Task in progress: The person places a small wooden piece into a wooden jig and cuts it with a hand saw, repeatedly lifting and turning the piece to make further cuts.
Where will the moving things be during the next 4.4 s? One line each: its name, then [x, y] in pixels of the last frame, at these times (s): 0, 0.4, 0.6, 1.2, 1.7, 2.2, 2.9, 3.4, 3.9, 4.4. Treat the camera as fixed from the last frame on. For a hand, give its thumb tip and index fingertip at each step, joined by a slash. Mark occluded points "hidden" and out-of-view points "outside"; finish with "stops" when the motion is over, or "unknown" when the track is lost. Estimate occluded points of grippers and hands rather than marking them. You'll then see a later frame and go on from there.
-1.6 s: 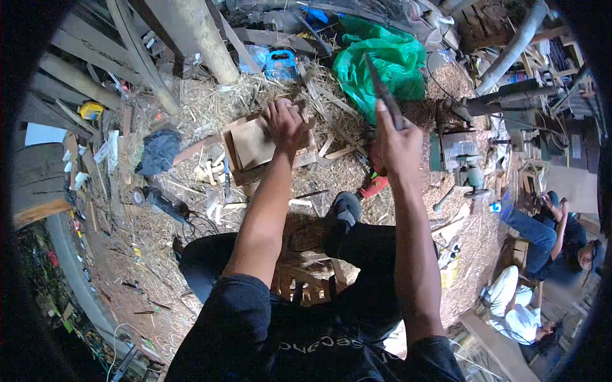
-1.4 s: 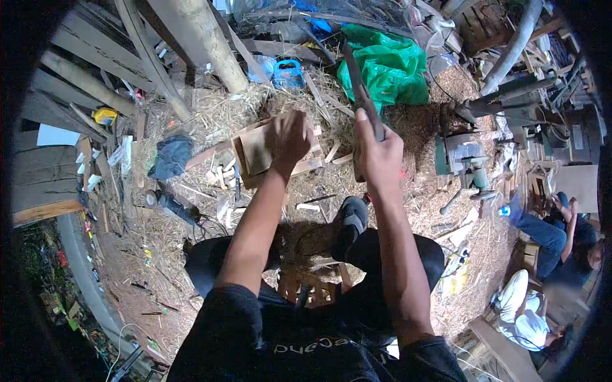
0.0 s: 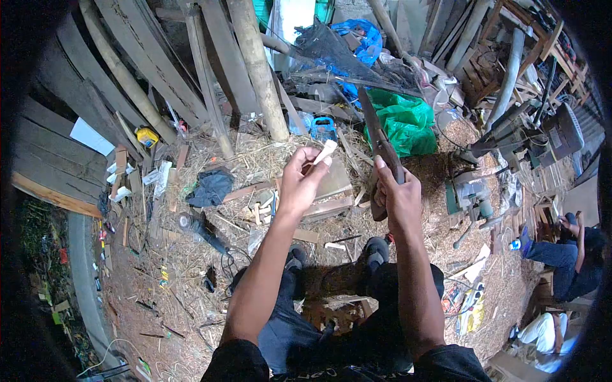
hand saw with wooden handle: [377, 139] [385, 140] [386, 139] [385, 139] [391, 141] [406, 143] [360, 195] stops
small pale wooden piece: [324, 153] [329, 151] [328, 151] [327, 149] [334, 153] [349, 158] [349, 173] [340, 169] hidden hidden
left hand: [328, 161]/[321, 156] [328, 155]/[328, 155] [327, 154]/[328, 154] [324, 153]/[324, 153] [342, 162]/[331, 148] [348, 165]/[349, 151] [345, 180]/[349, 171] stops
right hand: [380, 161]/[380, 177] [386, 160]/[386, 176] [388, 159]/[387, 176] [390, 157]/[388, 177] [399, 158]/[394, 179] [416, 167]/[402, 186] [362, 223]/[359, 233] stops

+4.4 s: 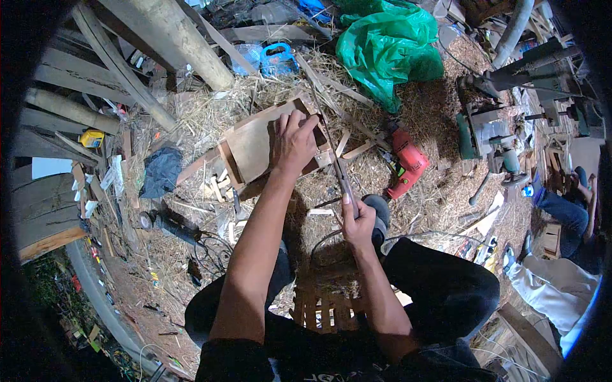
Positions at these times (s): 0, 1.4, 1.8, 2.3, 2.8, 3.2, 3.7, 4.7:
hand saw with wooden handle: [334, 153] [338, 160] [336, 158] [337, 157] [380, 136] outside [171, 106] [290, 159]
small pale wooden piece: hidden hidden hidden hidden [309, 117] [255, 95] [169, 195] [276, 141]
left hand: [309, 130]/[316, 118] [309, 128]/[315, 119] [308, 131]/[315, 122] [309, 133]/[317, 121] [311, 123]/[308, 108] [240, 88]/[277, 90] [179, 205]/[179, 178] [279, 149]/[277, 145]
right hand: [345, 197]/[346, 215] [352, 204]/[353, 223] [349, 205]/[350, 223] [351, 204]/[351, 221] [375, 195]/[366, 208] [456, 145]/[447, 159] [364, 348]/[371, 330] [308, 204]/[312, 216]

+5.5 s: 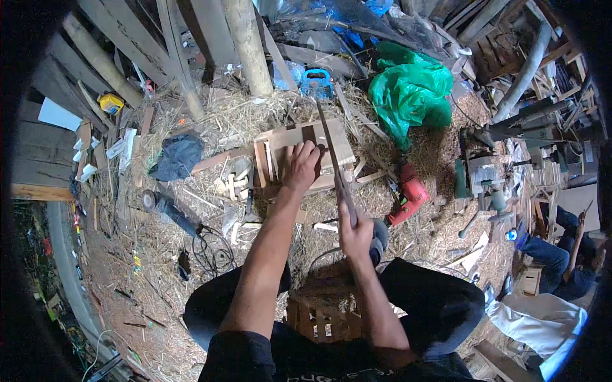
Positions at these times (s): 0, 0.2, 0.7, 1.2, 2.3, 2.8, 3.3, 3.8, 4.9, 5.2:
hand saw with wooden handle: [334, 162] [334, 161] [345, 188] [336, 158] [340, 168] [341, 166] [344, 155] [368, 117] [509, 51] [519, 85]
small pale wooden piece: [319, 149] [320, 150] [326, 152] hidden hidden [327, 157] [323, 147] [309, 140] [272, 161] [318, 214]
left hand: [318, 156]/[318, 152] [316, 157]/[318, 152] [320, 160]/[320, 155] [317, 162]/[319, 155] [320, 165]/[322, 159] [319, 161]/[322, 156] [320, 155]/[321, 147] [307, 143]/[306, 135] [295, 158]/[290, 133] [296, 201]/[327, 156]
right hand: [344, 206]/[343, 221] [342, 201]/[341, 215] [357, 234]/[355, 250] [348, 204]/[347, 219] [347, 204]/[345, 221] [346, 206]/[342, 222] [362, 193]/[356, 209] [381, 122]/[376, 142] [547, 175]/[509, 223] [493, 200]/[462, 204]

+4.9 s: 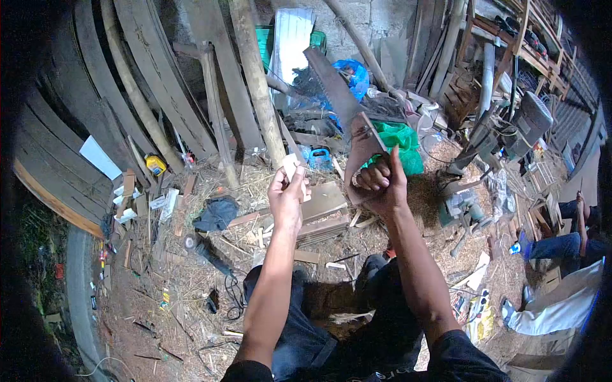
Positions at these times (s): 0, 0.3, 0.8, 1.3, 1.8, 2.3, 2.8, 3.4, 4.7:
hand saw with wooden handle: [352, 117] [365, 123] [356, 125] [350, 127] [352, 126] [355, 132] [362, 177] [342, 192] [346, 155]
small pale wooden piece: [293, 172] [308, 184] [333, 180] [331, 186] [328, 188] [334, 182] [332, 189] [332, 196] [316, 163]
left hand: [300, 169]/[298, 163] [300, 177]/[309, 165] [329, 179]/[327, 165] [328, 177]/[329, 164] [325, 174]/[330, 169] [340, 184]/[336, 176] [329, 193]/[330, 191] [327, 202]/[328, 194] [315, 167]/[313, 161]
right hand: [399, 147]/[388, 174] [368, 165]/[368, 178] [347, 169]/[359, 172] [344, 170]/[352, 168] [346, 171]/[362, 174] [350, 168]/[361, 176] [371, 201]/[367, 218] [350, 211]/[350, 225] [351, 160]/[355, 180]

